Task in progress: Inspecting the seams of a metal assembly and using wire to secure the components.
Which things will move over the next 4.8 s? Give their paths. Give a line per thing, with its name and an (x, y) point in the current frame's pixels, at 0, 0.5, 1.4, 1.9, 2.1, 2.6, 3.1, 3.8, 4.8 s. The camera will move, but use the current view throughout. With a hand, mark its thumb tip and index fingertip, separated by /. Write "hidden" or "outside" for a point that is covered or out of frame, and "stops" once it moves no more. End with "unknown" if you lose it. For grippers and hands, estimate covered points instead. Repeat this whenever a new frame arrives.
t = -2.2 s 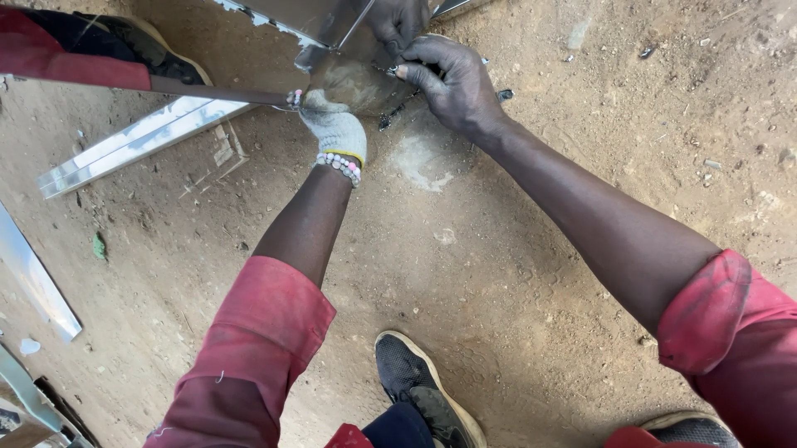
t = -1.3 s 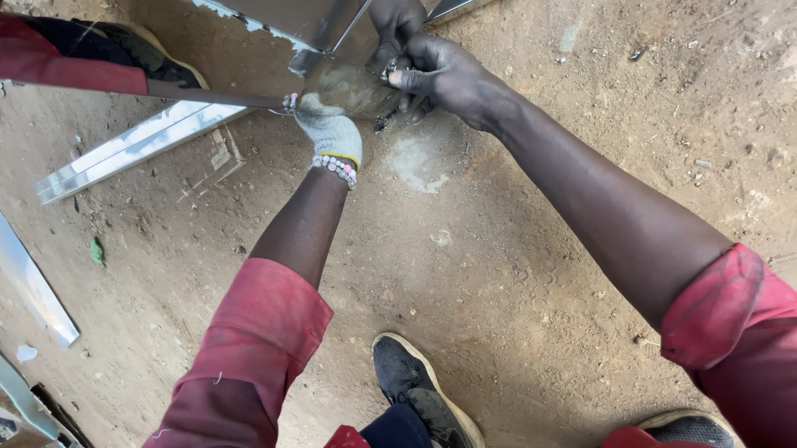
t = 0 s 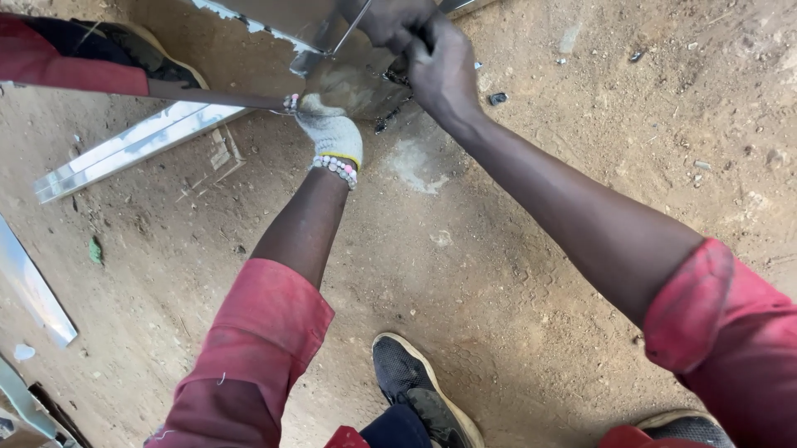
left hand: (318, 110)/(314, 98) (313, 108)/(306, 99) (319, 109)/(312, 102) (314, 101)/(314, 100) (315, 90)/(299, 85) (303, 90)/(314, 95) (309, 90)/(317, 95) (299, 83)/(312, 78) (301, 84)/(312, 89)
right hand: (420, 46)/(407, 27) (453, 63)/(431, 35) (412, 81)/(415, 87) (409, 87)/(418, 97) (416, 84)/(418, 90) (424, 80)/(423, 82) (415, 83)/(412, 78) (416, 83)/(419, 71) (417, 73)/(416, 77)

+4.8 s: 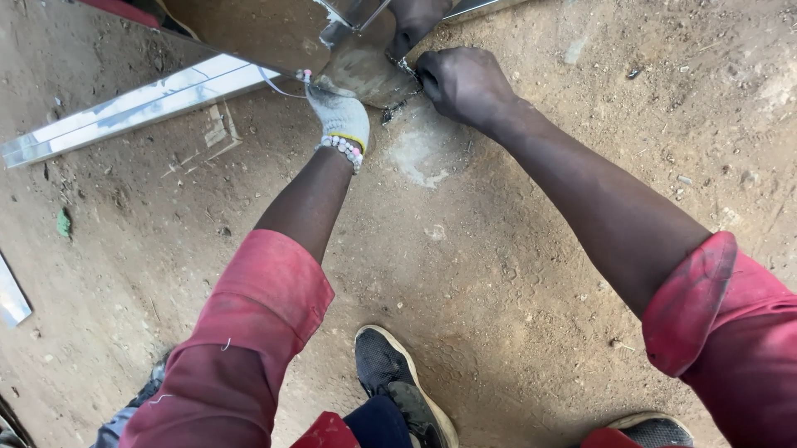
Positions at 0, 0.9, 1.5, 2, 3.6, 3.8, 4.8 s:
short thin wire: (412, 70) (422, 79) hidden hidden hidden hidden outside
left hand: (308, 74)/(318, 80) (305, 83)/(319, 79) (306, 78)/(321, 75) (305, 75)/(324, 64) (336, 86)/(335, 66) (328, 67)/(339, 49) (343, 41)/(387, 38)
right hand: (429, 75)/(427, 78) (428, 82)/(429, 74) (433, 76)/(430, 82) (427, 65)/(428, 68) (454, 122)/(487, 103) (385, 75)/(395, 90) outside

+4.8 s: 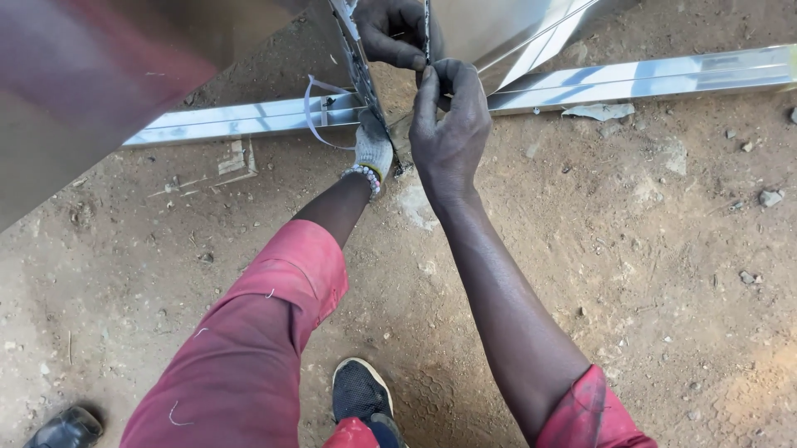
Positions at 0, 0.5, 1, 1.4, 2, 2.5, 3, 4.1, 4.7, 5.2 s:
short thin wire: (430, 65) (432, 67) (433, 66) (433, 71) (442, 58) hidden hidden (437, 62) (460, 71) (472, 68)
left hand: (363, 113)/(391, 120) (365, 112)/(388, 124) (366, 114)/(390, 125) (367, 110)/(386, 125) (367, 108)/(386, 124) (378, 126)/(376, 126) (351, 73)/(372, 53) (380, 66)/(369, 53) (375, 63)/(364, 70) (378, 56)/(363, 61)
right hand: (433, 72)/(433, 74) (437, 71)/(439, 70) (439, 68)/(439, 74) (442, 73)/(441, 70) (441, 67)/(444, 70) (475, 54)/(480, 54) (355, 60)/(368, 48) (438, 73)/(435, 62) (454, 66)/(451, 56) (463, 61)/(460, 52)

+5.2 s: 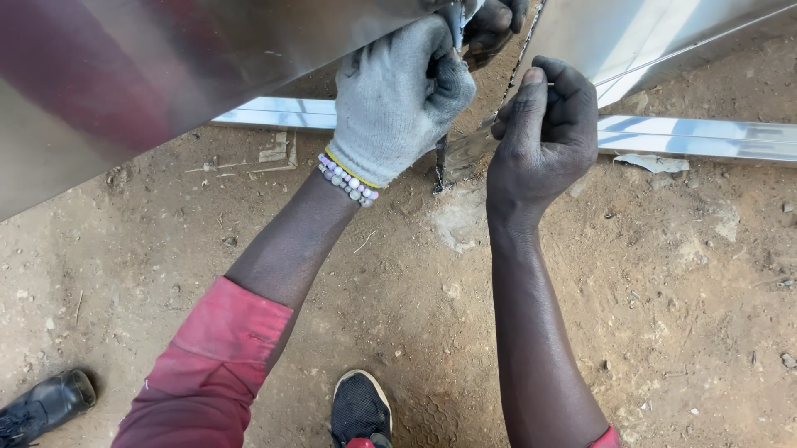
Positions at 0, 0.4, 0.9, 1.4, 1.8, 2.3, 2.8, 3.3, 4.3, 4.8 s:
short thin wire: (547, 83) (540, 85) (550, 89) (533, 93) (551, 91) (551, 92) (525, 96) (534, 96) stops
left hand: (456, 57)/(440, 60) (455, 70)/(445, 62) (449, 62)/(440, 69) (455, 58)/(444, 53) (454, 62)/(441, 63) (448, 56)/(440, 63) (462, 54)/(474, 27) (446, 47)/(448, 37) (466, 48)/(444, 42) (458, 43)/(447, 26)
right hand: (540, 75)/(537, 66) (535, 77)/(532, 68) (544, 80)/(540, 70) (531, 88)/(528, 79) (546, 83)/(540, 74) (546, 83)/(543, 75) (525, 93)/(521, 84) (531, 89)/(525, 81) stops

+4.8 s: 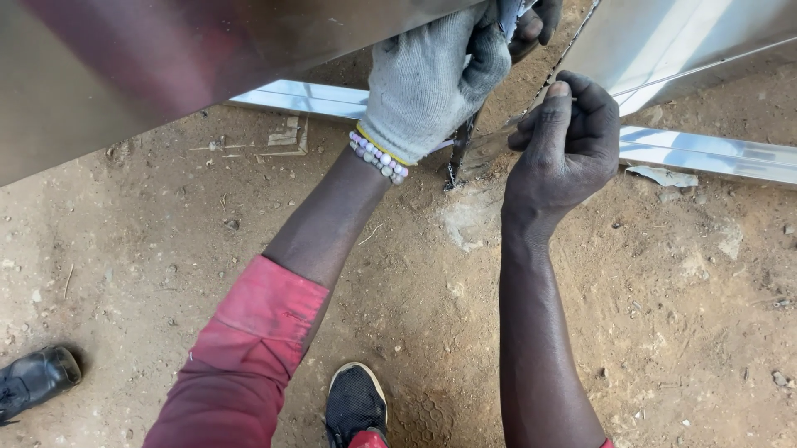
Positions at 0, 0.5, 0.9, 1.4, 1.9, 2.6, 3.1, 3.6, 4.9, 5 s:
short thin wire: (568, 97) (560, 97) (554, 99) (553, 91) (561, 97) (553, 99) (519, 103) (528, 244) (524, 238) (529, 236)
small scrap of blue-white protective film: hidden hidden hidden (505, 9) (504, 27) (323, 201) (255, 266) stops
left hand: (495, 35)/(486, 18) (495, 34)/outside (517, 37)/outside (494, 43)/outside (499, 17)/(473, 2) (442, 108)/(428, 127) (483, 54)/(490, 50) (531, 61)/(506, 56) (458, 51)/(486, 38) (501, 61)/(492, 29)
right hand: (566, 88)/(560, 80) (558, 90)/(552, 81) (552, 92)/(547, 82) (556, 91)/(551, 83) (562, 93)/(556, 86) (551, 96)/(549, 85) (542, 112)/(539, 108) (542, 249)/(533, 235) stops

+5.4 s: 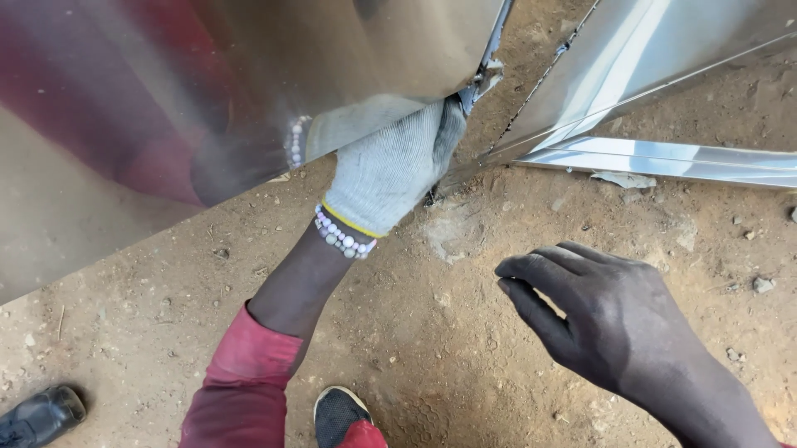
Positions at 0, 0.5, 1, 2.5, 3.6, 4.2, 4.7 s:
left hand: (458, 124)/(453, 107) (521, 244)/(522, 186) (452, 198)/(491, 202) (454, 108)/(428, 118) (478, 95)/(480, 91) (476, 100)/(477, 90) (472, 100)/(479, 118)
right hand: (508, 286)/(507, 276) (523, 232)/(521, 206) (518, 209)/(520, 188) (496, 194)/(500, 197) (508, 127)/(508, 135) (552, 122)/(540, 116) (532, 134)/(519, 130)

